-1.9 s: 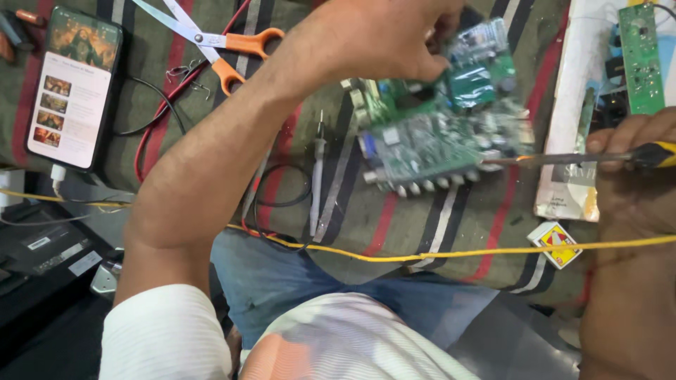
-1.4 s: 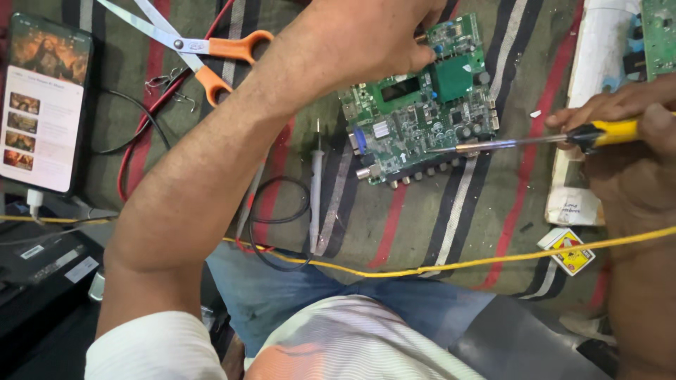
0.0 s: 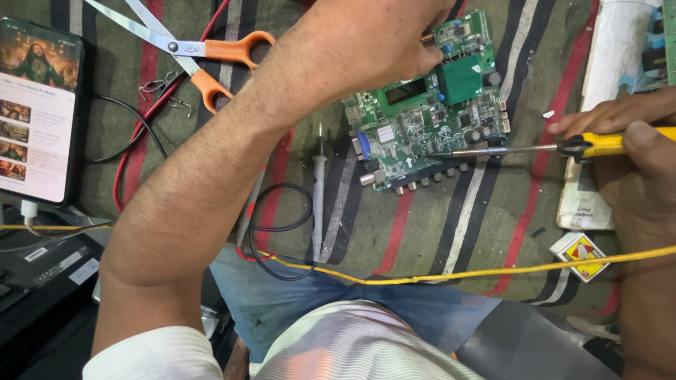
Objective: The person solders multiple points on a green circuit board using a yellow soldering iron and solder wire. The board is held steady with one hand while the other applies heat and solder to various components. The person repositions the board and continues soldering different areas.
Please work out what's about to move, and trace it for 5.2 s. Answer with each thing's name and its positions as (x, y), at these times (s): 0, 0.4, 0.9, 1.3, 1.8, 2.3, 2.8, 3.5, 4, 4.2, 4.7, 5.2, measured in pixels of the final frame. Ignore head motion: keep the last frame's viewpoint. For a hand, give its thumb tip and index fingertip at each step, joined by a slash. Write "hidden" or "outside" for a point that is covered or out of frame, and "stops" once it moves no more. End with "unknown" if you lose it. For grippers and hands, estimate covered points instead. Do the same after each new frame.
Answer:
large green circuit board: (428, 108) (428, 108) (428, 107) (428, 107) (429, 107) (426, 78) (438, 71) stops
yellow soldering iron: (583, 146) (582, 145) (582, 145) (582, 145) (600, 146) (661, 166) (559, 251) (548, 239) (546, 237) (543, 236) (548, 235) (556, 241)
left hand: (429, 46)/(426, 20) (429, 43)/(427, 18) (426, 39)/(428, 16) (425, 36)/(430, 12) (430, 46)/(427, 13) (396, 26)/outside (391, 36)/outside (382, 39)/outside (388, 41)/outside (385, 43)/outside (384, 41)/outside (389, 39)/outside
right hand: (635, 131)/(610, 145) (635, 130)/(611, 141) (635, 132)/(610, 141) (637, 133)/(610, 143) (656, 125)/(622, 143) (663, 172)/(629, 168) (565, 284)/(574, 259) (549, 259)/(567, 251) (553, 258)/(566, 244) (552, 257)/(566, 244) (554, 247)/(573, 232) (558, 252)/(575, 245)

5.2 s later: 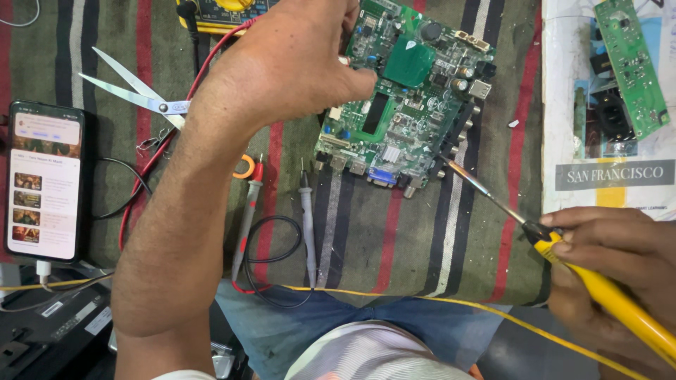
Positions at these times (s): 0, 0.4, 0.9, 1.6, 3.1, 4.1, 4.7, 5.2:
large green circuit board: (407, 95) (408, 95) (411, 93) (401, 79) (417, 90) (424, 91) stops
yellow soldering iron: (546, 242) (547, 235) (579, 203) (473, 313) (500, 258) (530, 246) stops
left hand: (360, 72)/(347, 27) (361, 70)/(348, 26) (364, 70)/(351, 25) (356, 57)/(335, 49) (367, 70)/(359, 3) (376, 67)/outside (380, 68)/outside (380, 69)/outside
right hand: (551, 253)/(564, 244) (556, 247)/(570, 236) (613, 211)/(609, 213) (460, 323)/(465, 323) (498, 268)/(513, 263) (546, 252)/(555, 254) (543, 252)/(553, 250) (549, 250)/(557, 243)

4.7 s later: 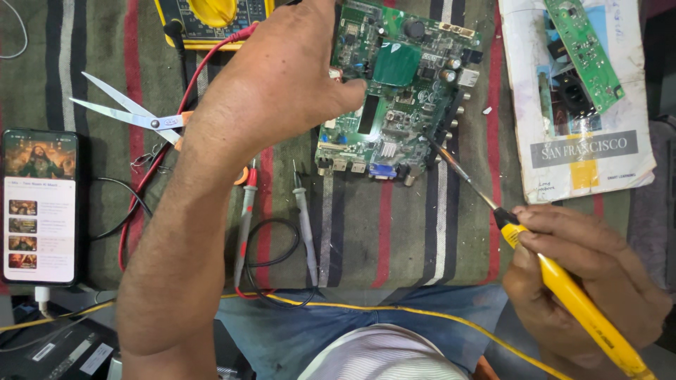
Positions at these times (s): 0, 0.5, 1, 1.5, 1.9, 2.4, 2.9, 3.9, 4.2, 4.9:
yellow soldering iron: (513, 231) (513, 230) (528, 222) (575, 243) (563, 252) (514, 227) (514, 227) (537, 211) (571, 164) (571, 177)
left hand: (351, 79)/(335, 8) (352, 79)/(335, 4) (353, 80)/(336, 4) (357, 77)/(344, 1) (353, 74)/(344, 2) (352, 74)/(338, 9) (354, 72)/outside (353, 73)/(343, 5) (356, 75)/outside (356, 75)/outside
right hand: (525, 237)/(534, 233) (529, 233)/(535, 226) (542, 232)/(555, 232) (595, 245)/(598, 251) (556, 253)/(573, 255) (520, 227)/(537, 227) (518, 226)/(538, 231) (556, 219)/(567, 216) (623, 161)/(599, 173) (628, 178)/(610, 180)

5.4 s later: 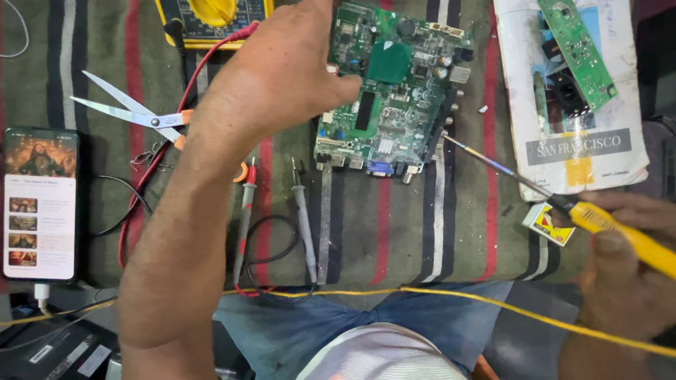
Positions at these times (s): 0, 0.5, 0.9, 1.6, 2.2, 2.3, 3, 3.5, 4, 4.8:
yellow soldering iron: (579, 212) (514, 247) (510, 245) (511, 242) (508, 243) (508, 243) (504, 243) (505, 247) (509, 249) (501, 245)
left hand: (347, 76)/(337, 2) (352, 77)/(344, 10) (352, 79)/(334, 45) (358, 74)/(347, 42) (360, 69)/(349, 40) (359, 69)/(349, 41) (362, 68)/(353, 38) (363, 69)/(353, 37) stops
right hand: (604, 228)/(618, 225) (510, 264)/(517, 263) (501, 267)/(507, 263) (505, 272)/(509, 258) (507, 284)/(503, 259) (506, 285)/(502, 260) (506, 281)/(498, 261) (510, 295)/(498, 266) (515, 301)/(503, 269) (498, 281)/(493, 264)

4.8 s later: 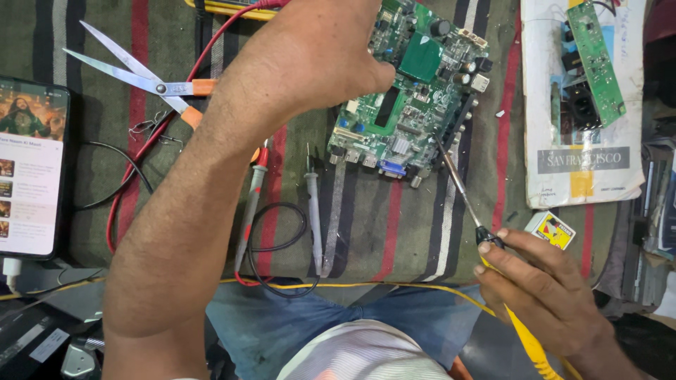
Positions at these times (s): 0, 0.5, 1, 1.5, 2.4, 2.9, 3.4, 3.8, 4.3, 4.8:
large green circuit board: (411, 93) (417, 85) (422, 80) (402, 124) (391, 135) (394, 134) (390, 135) (389, 136) (387, 136) (382, 133)
yellow soldering iron: (490, 249) (598, 253) (641, 233) (619, 191) (575, 108) (574, 113) (571, 112) (570, 126) (567, 124) (654, 66)
left hand: (376, 66)/(363, 30) (382, 56)/outside (384, 49)/outside (390, 84)/(429, 19) (389, 85)/(401, 48) (392, 81)/(405, 46) (389, 81)/(396, 52) (383, 76)/(393, 51) (382, 75)/(391, 53) (391, 40)/(380, 26)
right hand: (484, 284)/(482, 267) (606, 279)/(613, 259) outside/(670, 243) outside (635, 80)/(601, 99) (638, 80)/(601, 102) (645, 80)/(605, 103) (653, 92)/(611, 116) (663, 87)/(615, 114) outside/(650, 74)

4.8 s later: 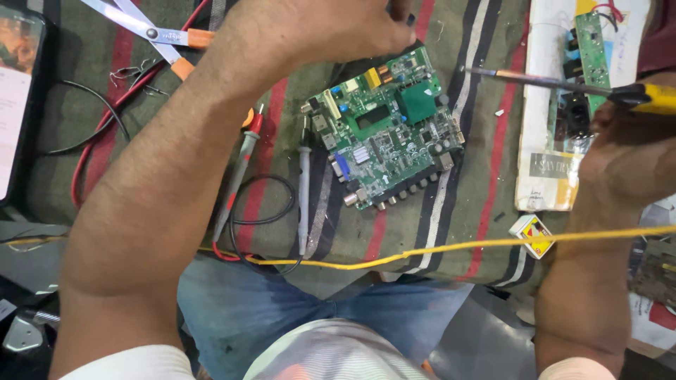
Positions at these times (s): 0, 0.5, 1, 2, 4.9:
large green circuit board: (384, 129) (384, 129) (383, 129) (381, 132) (374, 101)
yellow soldering iron: (640, 97) (552, 119) (566, 162) (553, 175) outside
left hand: (402, 35)/(393, 20) (383, 27)/(368, 9) (397, 78)/(384, 41) (383, 71)/(370, 39) unknown
right hand: outside/(635, 105) (607, 131)/(594, 124) outside/(627, 159) (613, 190)/(621, 183) (651, 63)/outside

